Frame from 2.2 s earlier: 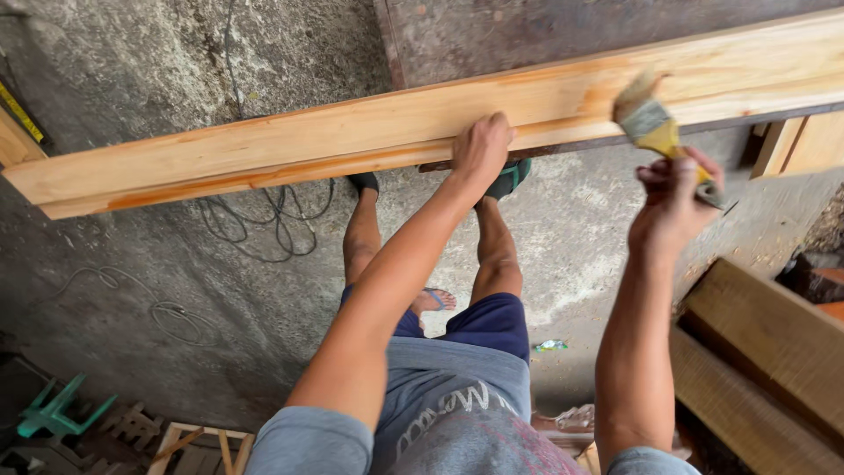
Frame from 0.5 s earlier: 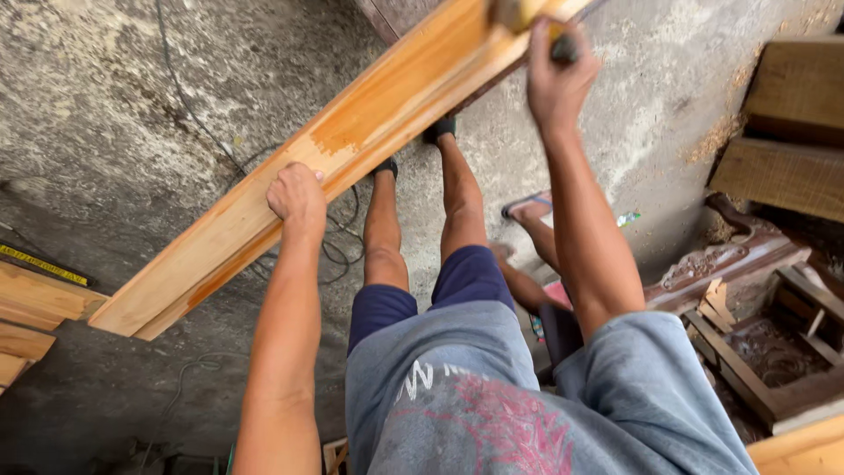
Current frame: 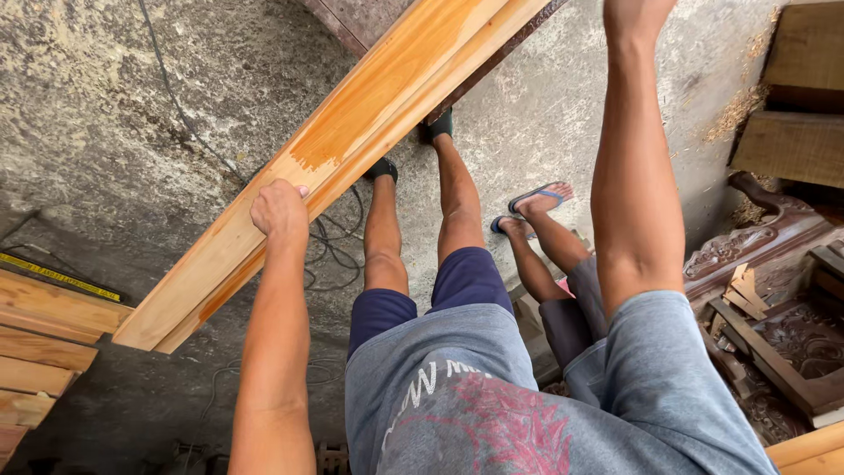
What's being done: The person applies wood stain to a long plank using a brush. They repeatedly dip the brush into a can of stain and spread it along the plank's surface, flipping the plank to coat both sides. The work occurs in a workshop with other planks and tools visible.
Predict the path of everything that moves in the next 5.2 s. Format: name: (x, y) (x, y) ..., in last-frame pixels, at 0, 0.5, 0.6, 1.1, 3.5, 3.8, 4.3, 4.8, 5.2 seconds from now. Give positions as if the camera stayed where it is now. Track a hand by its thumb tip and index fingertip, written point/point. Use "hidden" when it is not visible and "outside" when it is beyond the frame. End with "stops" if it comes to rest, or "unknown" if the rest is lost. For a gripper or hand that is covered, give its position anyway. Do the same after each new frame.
long wooden plank: (330, 149) (337, 141) (338, 136) (332, 152) (398, 128) stops
paintbrush with yellow and black handle: (561, 16) (633, 1) (515, 52) (411, 140) hidden (444, 168) (473, 140) (505, 109) (646, 177)
left hand: (303, 190)/(286, 200) (301, 190)/(284, 200) (300, 189)/(283, 200) (298, 193)/(283, 202) (349, 263)/(348, 251) (370, 258)/(365, 248) (347, 291)/(338, 284) (361, 308)/(351, 296) (364, 296)/(362, 298)

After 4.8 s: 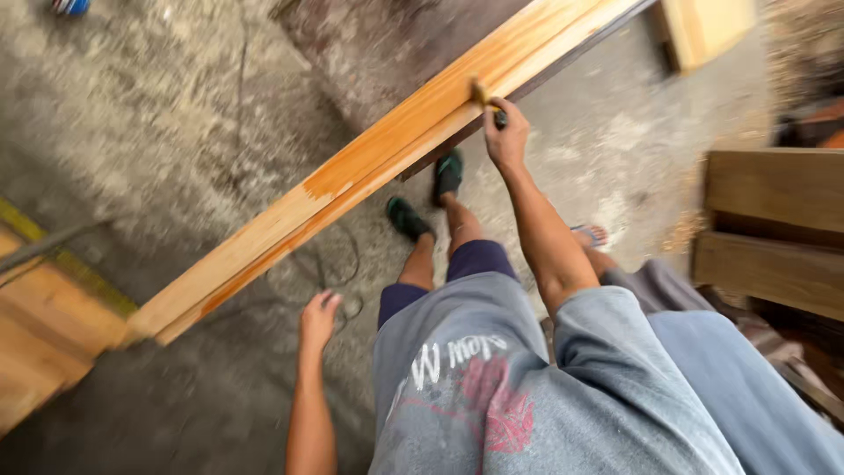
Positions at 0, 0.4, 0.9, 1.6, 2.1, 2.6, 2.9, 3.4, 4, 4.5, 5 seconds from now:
long wooden plank: (396, 142) (396, 142) (396, 142) (396, 142) (533, 83) (488, 84) stops
paintbrush with yellow and black handle: (487, 103) (586, 163) (663, 176) (697, 168) outside outside outside outside outside outside outside
left hand: (339, 295)/(329, 289) (341, 295)/(335, 307) (407, 228)/(390, 226) (445, 261)/(438, 265) (458, 169)/(443, 164) (489, 277)/(485, 281) (519, 259)/(505, 260) (553, 281)/(541, 286) (544, 252)/(530, 257) (534, 247)/(524, 253) (528, 254)/(517, 257)
right hand: (483, 113)/(485, 106) (586, 160)/(594, 153) (645, 167)/(652, 167) (688, 151)/(688, 150) outside outside outside outside outside outside outside

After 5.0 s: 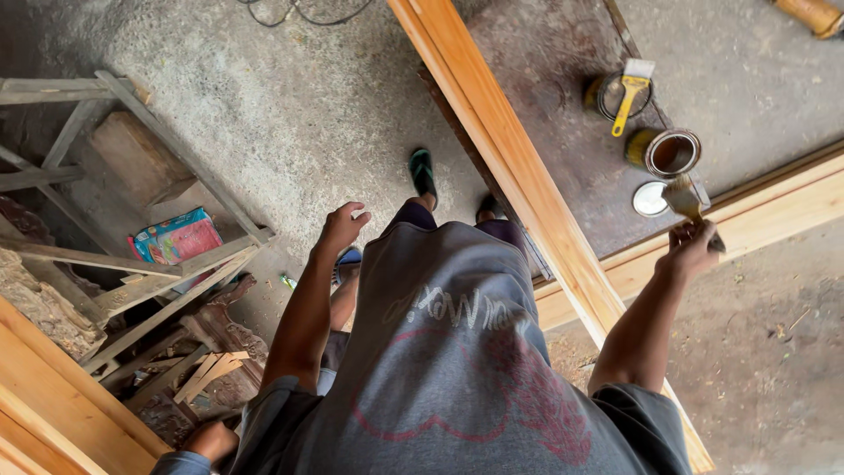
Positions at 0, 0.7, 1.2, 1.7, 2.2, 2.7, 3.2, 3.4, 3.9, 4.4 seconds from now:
paintbrush with yellow and black handle: (691, 208) (531, 100) outside outside outside outside outside outside outside outside
left hand: (369, 215)/(362, 205) (277, 180)/(270, 175) (218, 190)/(215, 192) (164, 125)/(169, 135) outside outside outside outside outside outside
right hand: (714, 216)/(699, 221) (560, 114)/(543, 112) outside outside outside outside outside outside outside outside

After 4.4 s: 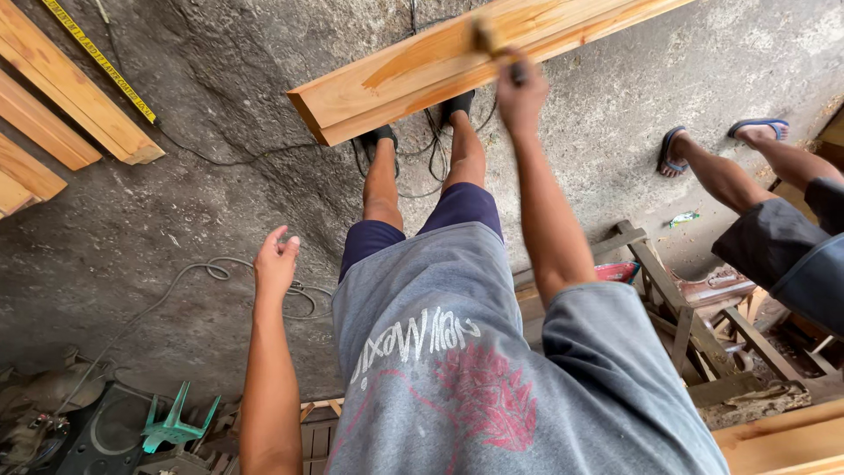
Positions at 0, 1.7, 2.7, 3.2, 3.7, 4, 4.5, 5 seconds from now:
paintbrush with yellow and black handle: (498, 49) (646, 16) (658, 28) (522, 49) outside (535, 23) (451, 59) outside
left hand: (296, 239)/(285, 227) (332, 213)/(315, 198) (339, 200)/(321, 185) (342, 201)/(325, 185) (335, 207)/(315, 189) (333, 206)/(314, 187) (338, 210)/(319, 194) (328, 218)/(312, 206)
right hand: (501, 60)/(502, 48) outside/(644, 11) (652, 10)/(640, 28) (533, 50)/(531, 47) (601, 7)/outside (543, 30)/(540, 21) (447, 79)/(452, 67) (560, 15)/outside

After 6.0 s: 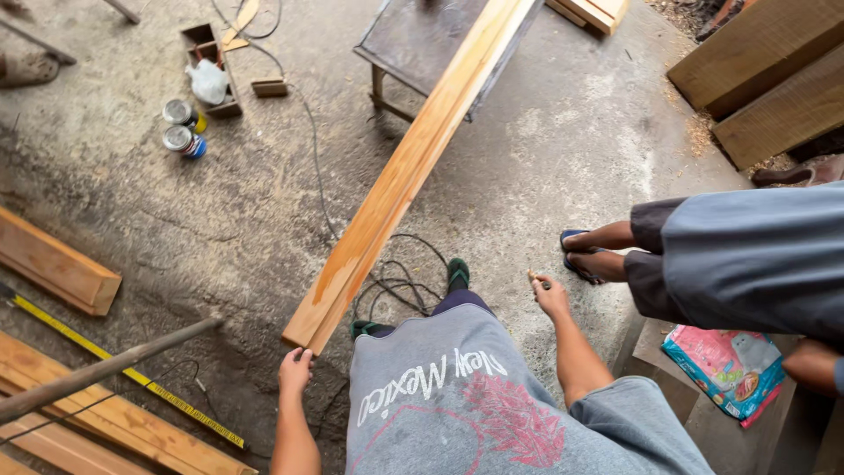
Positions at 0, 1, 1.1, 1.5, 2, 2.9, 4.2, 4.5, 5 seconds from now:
long wooden plank: (419, 152) (429, 137) (422, 145) (450, 105) (446, 152) stops
paintbrush with yellow and black handle: (538, 280) (617, 194) (623, 193) (622, 131) (534, 57) outside outside outside outside
left hand: (312, 344)/(303, 341) (417, 215)/(401, 215) (426, 194)/(413, 193) (433, 195)/(420, 192) (422, 323)/(417, 328) (459, 273)/(456, 280) (517, 241)/(515, 254) (502, 243)/(499, 255) (499, 254)/(495, 265)
right hand: (529, 276)/(531, 273) (615, 188)/(613, 186) (621, 184)/(620, 183) (621, 121)/(621, 119) (532, 43)/(534, 49) outside outside outside outside

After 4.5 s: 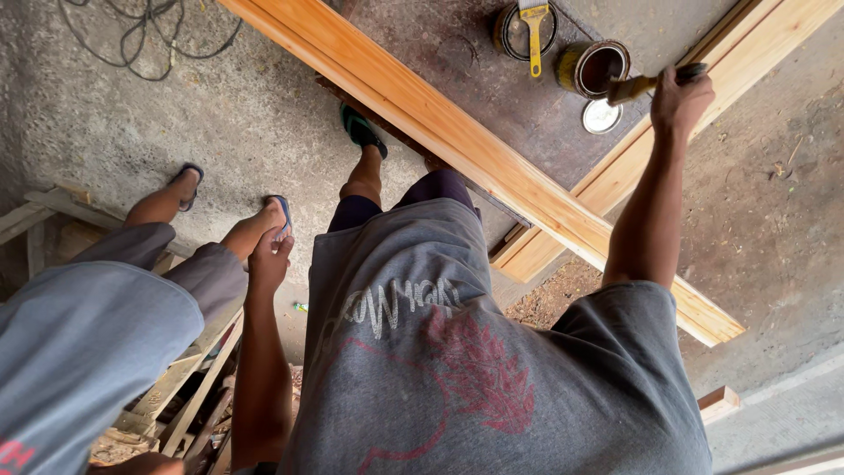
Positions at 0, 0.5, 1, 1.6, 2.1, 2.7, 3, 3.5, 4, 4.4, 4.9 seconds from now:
paintbrush with yellow and black handle: (646, 84) (627, 158) (481, 196) (307, 99) outside outside outside outside outside outside outside
left hand: (292, 239)/(281, 229) (285, 226)/(275, 215) (251, 237)/(255, 250) (169, 283)/(175, 280) (98, 235)/(104, 225) outside outside outside outside outside outside
right hand: (668, 71)/(667, 80) (656, 148)/(655, 151) (512, 193)/(494, 208) (322, 96)/(322, 102) outside outside outside outside outside outside outside

